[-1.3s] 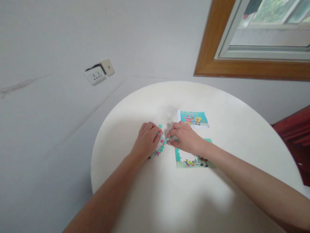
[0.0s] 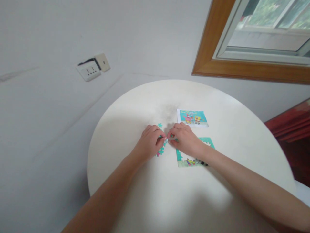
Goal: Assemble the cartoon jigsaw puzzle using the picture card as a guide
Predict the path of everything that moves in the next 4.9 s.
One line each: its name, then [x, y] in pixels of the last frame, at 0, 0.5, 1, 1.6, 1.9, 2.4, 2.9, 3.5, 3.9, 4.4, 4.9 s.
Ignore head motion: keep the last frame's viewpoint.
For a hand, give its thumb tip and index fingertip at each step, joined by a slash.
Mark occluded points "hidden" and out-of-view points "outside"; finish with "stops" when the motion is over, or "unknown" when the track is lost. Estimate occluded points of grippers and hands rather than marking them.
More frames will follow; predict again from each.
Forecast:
teal and white jigsaw piece: [167, 138] [174, 130] [199, 141] [197, 148] [197, 150] hidden hidden hidden hidden hidden hidden
left hand: [164, 138]/[164, 138] [168, 130]/[168, 133] [195, 141]/[194, 143] [193, 148]/[192, 150] [194, 150]/[193, 154] [186, 145]/[185, 147] [185, 143]/[183, 145] [186, 144]/[184, 148] [187, 145]/[185, 148] [184, 142]/[183, 146] [187, 145]/[186, 149]
right hand: [171, 140]/[168, 138] [179, 131]/[179, 136] [203, 137]/[202, 144] [200, 145]/[201, 152] [200, 147]/[200, 153] [207, 135]/[204, 142] [205, 138]/[201, 142] [204, 138]/[201, 143] [204, 139]/[202, 143] [207, 137]/[204, 142] [207, 138]/[204, 141]

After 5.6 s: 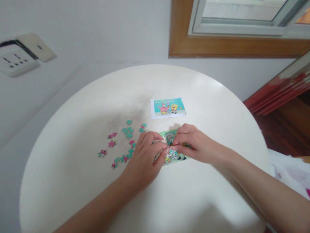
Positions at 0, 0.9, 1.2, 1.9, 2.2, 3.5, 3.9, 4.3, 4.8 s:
left hand: [164, 149]/[166, 154] [166, 156]/[167, 149] [166, 155]/[167, 150] [167, 157]/[169, 152] [167, 157]/[169, 152] [167, 156]/[169, 153] [152, 148]/[166, 149] [159, 151]/[171, 156] [159, 152]/[174, 153]
right hand: [174, 149]/[176, 150] [173, 150]/[176, 152] [174, 150]/[177, 151] [179, 153]/[175, 151] [178, 152]/[174, 151] [179, 151]/[176, 153] [185, 131]/[179, 135] [187, 126]/[181, 128] [188, 125]/[181, 127]

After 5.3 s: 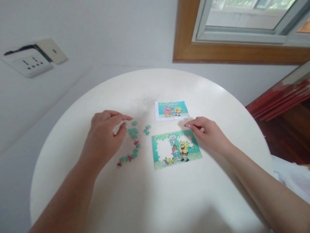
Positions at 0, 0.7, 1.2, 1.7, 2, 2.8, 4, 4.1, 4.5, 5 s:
pink jigsaw piece: [118, 143] [118, 143] [118, 143] [118, 144] [122, 145] [134, 146] [127, 151] [127, 150] stops
pink jigsaw piece with teal tip: [118, 135] [118, 135] [118, 135] [121, 136] [131, 140] hidden [136, 145] stops
left hand: [125, 124]/[131, 120] [115, 127]/[119, 125] [113, 137]/[113, 138] [119, 139]/[119, 140] [127, 143]/[127, 143] [136, 150]/[135, 149] [121, 160]/[129, 153] [122, 156]/[130, 150] [129, 161]/[134, 155] [130, 161]/[130, 158]

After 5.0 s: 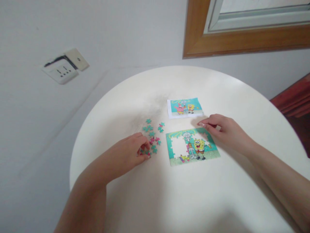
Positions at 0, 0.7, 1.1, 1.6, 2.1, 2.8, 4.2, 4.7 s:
pink jigsaw piece: [144, 144] [145, 144] [144, 144] [145, 143] [146, 147] [146, 147] [180, 145] [185, 149]
left hand: [146, 155]/[146, 153] [138, 144]/[143, 142] [143, 146]/[145, 145] [144, 146]/[145, 144] [139, 144]/[142, 142] [134, 144]/[140, 145] [181, 149]/[173, 154] [178, 155]/[176, 150]
right hand: [206, 126]/[198, 127] [205, 126]/[198, 127] [205, 126]/[198, 128] [205, 126]/[198, 128] [188, 139]/[181, 141] [149, 147]/[146, 146] [180, 143]/[184, 148] [183, 147]/[185, 148]

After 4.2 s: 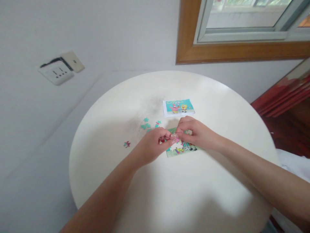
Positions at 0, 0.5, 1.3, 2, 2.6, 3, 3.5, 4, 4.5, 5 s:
pink jigsaw piece: [175, 138] [179, 143] [177, 143] [177, 142] [176, 143] stops
left hand: [176, 141]/[169, 147] [173, 148]/[171, 144] [168, 144]/[171, 144] [173, 141]/[173, 145] [171, 147]/[171, 140] [172, 149]/[171, 142] [173, 150]/[172, 143] [173, 150]/[172, 142] [172, 151]/[174, 146] [172, 151]/[175, 147]
right hand: [175, 136]/[179, 140] [178, 141]/[180, 142] [177, 139]/[179, 143] [179, 140]/[180, 144] [178, 140]/[178, 142] [177, 142]/[179, 144] [178, 143]/[178, 143] [181, 146]/[177, 146] [185, 144]/[179, 147] [184, 145]/[179, 148]

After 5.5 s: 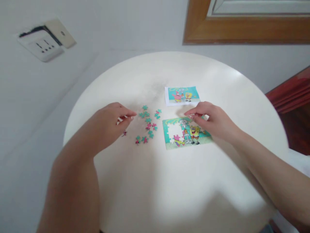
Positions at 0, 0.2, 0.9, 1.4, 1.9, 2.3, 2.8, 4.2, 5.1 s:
pink and teal jigsaw piece with dark markings: [124, 134] [124, 134] [123, 133] [138, 124] [142, 125] [143, 125] [145, 124] [174, 119] [176, 124]
left hand: [131, 118]/[135, 118] [129, 134]/[131, 137] [118, 136]/[119, 133] [138, 126]/[138, 126] [134, 119]/[137, 120] [130, 118]/[136, 120] [134, 126]/[142, 125] [172, 118]/[172, 120] [173, 123]/[172, 125]
right hand: [194, 116]/[185, 116] [193, 116]/[185, 116] [191, 118]/[184, 118] [193, 117]/[184, 117] [161, 127]/[155, 125] [144, 125]/[147, 121] [148, 126]/[147, 123] [201, 116]/[193, 117] [197, 122]/[190, 123]

